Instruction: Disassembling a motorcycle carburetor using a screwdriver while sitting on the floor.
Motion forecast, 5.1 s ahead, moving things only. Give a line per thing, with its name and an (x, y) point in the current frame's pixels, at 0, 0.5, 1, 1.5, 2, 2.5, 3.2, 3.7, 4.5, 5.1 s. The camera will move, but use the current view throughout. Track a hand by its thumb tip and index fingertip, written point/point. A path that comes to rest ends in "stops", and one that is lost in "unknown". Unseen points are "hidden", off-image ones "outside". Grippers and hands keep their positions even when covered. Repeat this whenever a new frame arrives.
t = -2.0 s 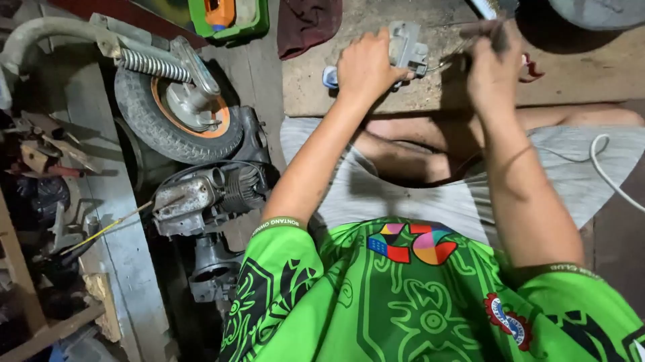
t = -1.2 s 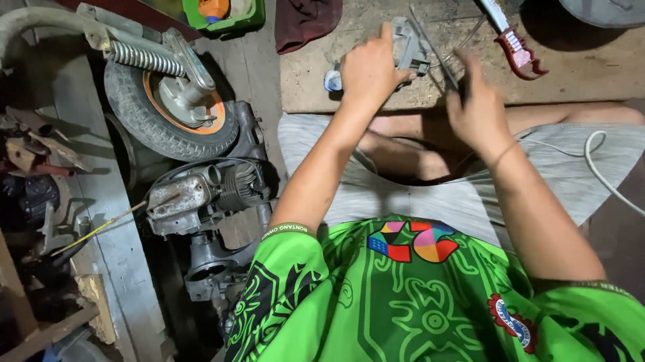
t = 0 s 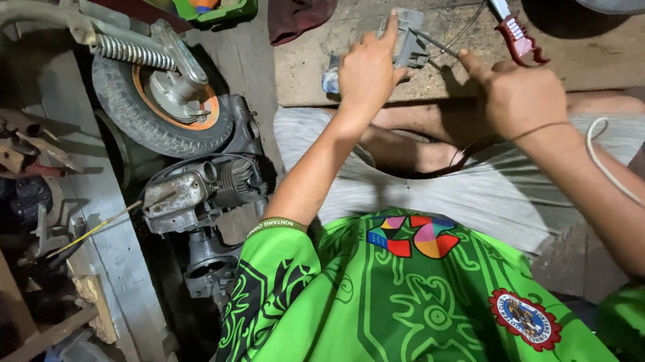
amber-handled screwdriver: (456, 54) (464, 42) (442, 65) (439, 70) (441, 68) (434, 69) (435, 70) (445, 70) (446, 55) (432, 44)
left hand: (412, 72)/(393, 12) (412, 76)/(392, 14) (414, 71)/(394, 11) (411, 70)/(394, 11) (413, 69)/(395, 7) (414, 70)/(396, 8) (414, 72)/(395, 12) (413, 73)/(393, 12) (415, 77)/(378, 38) (416, 75)/(385, 43)
right hand: (491, 85)/(464, 53) (499, 77)/(470, 38) (464, 94)/(449, 58) (458, 103)/(449, 70) (454, 100)/(447, 74) (446, 102)/(441, 75) (448, 107)/(444, 74) (461, 106)/(457, 72) (480, 104)/(453, 57) (456, 69)/(431, 41)

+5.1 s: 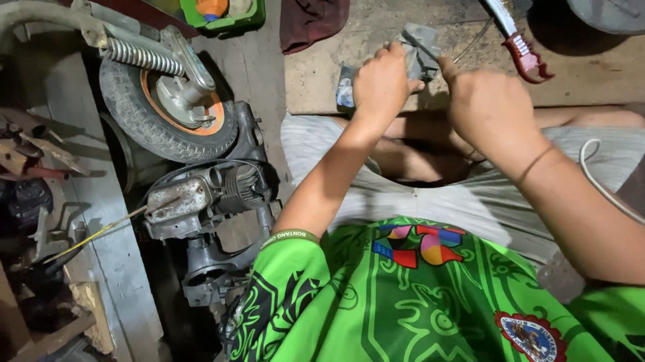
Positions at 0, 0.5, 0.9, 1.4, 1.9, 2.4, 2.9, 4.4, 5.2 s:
grey metal part with lever: (414, 55) (414, 55) (413, 54) (417, 58) (414, 57) (414, 55) (408, 65) (401, 38) (404, 40)
amber-handled screwdriver: (437, 58) (457, 67) (448, 64) (451, 48) (453, 22) stops
red-handled wire brush: (515, 38) (515, 38) (515, 38) (515, 38) (515, 38) (507, 36) (448, 61) (433, 39) (432, 66)
left hand: (422, 88)/(393, 56) (418, 86)/(389, 52) (419, 85)/(390, 57) (419, 89)/(390, 55) (418, 86)/(391, 59) (425, 76)/(385, 43) (424, 79)/(393, 76) (396, 74)/(383, 64) (393, 73)/(383, 60)
right hand: (465, 83)/(440, 56) (482, 86)/(461, 62) (473, 105)/(453, 63) (454, 69)/(449, 35) (491, 57)/(523, 31) (511, 32)/(535, 14) (450, 72)/(466, 75) (436, 54)/(431, 79) (436, 91)/(440, 103)

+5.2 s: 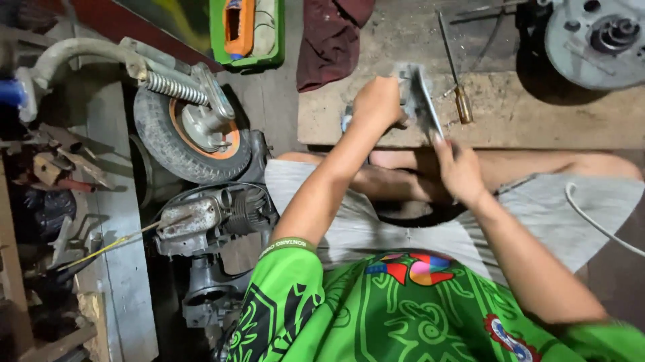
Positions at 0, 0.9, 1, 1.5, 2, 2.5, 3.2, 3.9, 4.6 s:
red-handled wire brush: (432, 116) (432, 118) (428, 89) (430, 90) (428, 108) (433, 127) (427, 87) (436, 134) (426, 92)
left hand: (398, 119)/(389, 108) (395, 120)/(391, 111) (394, 117)/(390, 112) (396, 122)/(391, 110) (392, 115)/(387, 111) (393, 117)/(389, 114) (392, 106)/(386, 109) stops
right hand: (437, 137)/(441, 147) (432, 137)/(432, 149) (427, 110)/(426, 125) (430, 107)/(428, 121) (426, 126)/(428, 141) (434, 148)/(433, 162) (426, 103)/(425, 124) (439, 153)/(436, 167) (426, 107)/(424, 119)

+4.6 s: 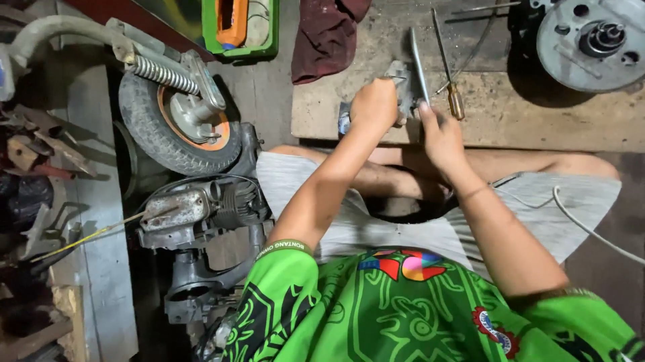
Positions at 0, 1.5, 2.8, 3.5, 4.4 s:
red-handled wire brush: (423, 86) (429, 124) (430, 136) (426, 113) (423, 76)
left hand: (386, 100)/(380, 101) (388, 101)/(381, 101) (386, 100)/(384, 107) (387, 106)/(385, 105) (400, 117)/(383, 104)
right hand: (421, 103)/(418, 115) (426, 140)/(425, 153) (426, 151)/(425, 164) (426, 132)/(426, 144) (418, 93)/(422, 98)

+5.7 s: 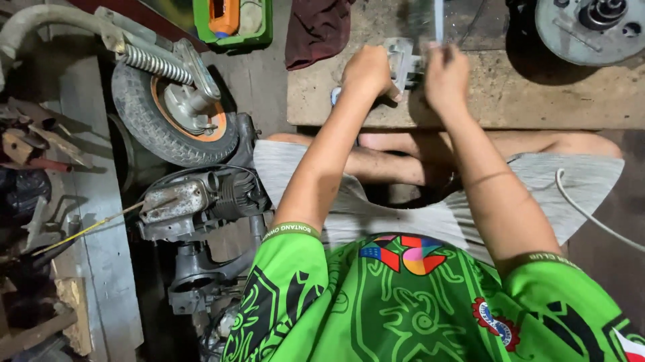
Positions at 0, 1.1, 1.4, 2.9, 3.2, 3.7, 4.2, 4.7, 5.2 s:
grey metal part with lever: (400, 65) (396, 66) (397, 64) (404, 85) (401, 71) stops
amber-handled screwdriver: (445, 46) (445, 46) (445, 46) (442, 80) (477, 63) (457, 102) (461, 106) (455, 118) (454, 117)
red-handled wire brush: (439, 30) (422, 36) (423, 54) (492, 44) stops
left hand: (397, 102)/(380, 79) (398, 99)/(379, 77) (399, 100)/(380, 82) (417, 100)/(382, 89) (412, 82)/(378, 81) (412, 83)/(374, 70) (406, 87)/(378, 78) (410, 87)/(380, 83) (413, 84)/(380, 85)
right hand: (434, 45)/(427, 52) (418, 52)/(421, 62) (420, 75)/(425, 85) (449, 68)/(440, 62) (451, 72)/(474, 58) (441, 102)/(446, 104) (414, 70)/(415, 64) (418, 72)/(418, 74) (419, 70)/(418, 74)

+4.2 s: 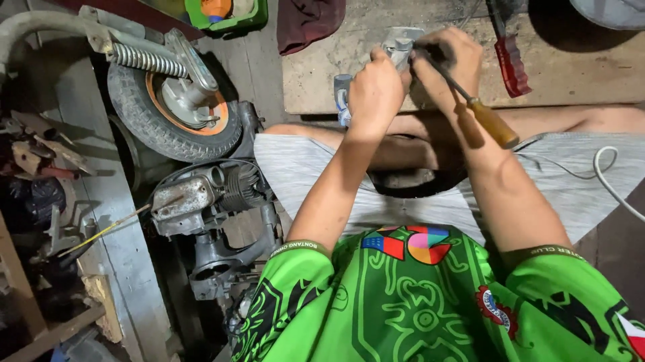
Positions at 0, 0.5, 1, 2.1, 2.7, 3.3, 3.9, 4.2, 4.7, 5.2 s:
amber-handled screwdriver: (468, 98) (460, 114) (461, 112) (475, 107) (481, 103) (456, 116) (469, 108) (454, 117) (461, 112) (458, 118)
right hand: (417, 52)/(417, 46) (420, 56)/(420, 58) (421, 54)/(421, 58) (422, 53)/(426, 60) stops

